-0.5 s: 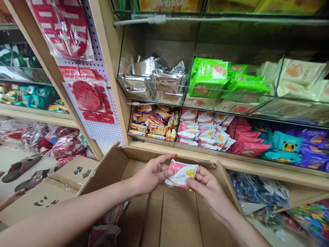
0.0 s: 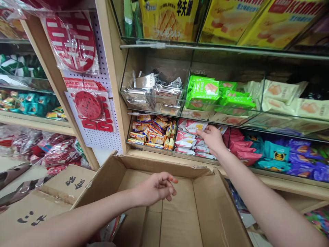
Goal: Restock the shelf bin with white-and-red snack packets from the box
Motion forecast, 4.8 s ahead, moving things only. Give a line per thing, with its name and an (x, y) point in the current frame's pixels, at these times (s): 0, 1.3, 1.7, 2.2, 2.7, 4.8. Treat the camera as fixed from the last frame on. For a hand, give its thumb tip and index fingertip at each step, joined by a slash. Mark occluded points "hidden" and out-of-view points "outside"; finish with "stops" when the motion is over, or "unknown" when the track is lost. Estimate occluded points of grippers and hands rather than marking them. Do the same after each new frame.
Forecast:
white-and-red snack packet: hidden (133, 236) (175, 167) (172, 182) (178, 184) hidden
white-and-red snack packet: (113, 228) (113, 228) (113, 228) (113, 228) (113, 228) (130, 241)
left hand: (177, 193)/(176, 185) (147, 232)/(148, 224) (173, 155)/(177, 162) (176, 183)/(171, 173) (175, 176)/(174, 162) (154, 209)/(149, 210)
right hand: (196, 129)/(199, 128) (175, 180)/(172, 183) (182, 162)/(179, 162) (177, 179)/(179, 167) (185, 179)/(184, 172) (178, 191)/(178, 194)

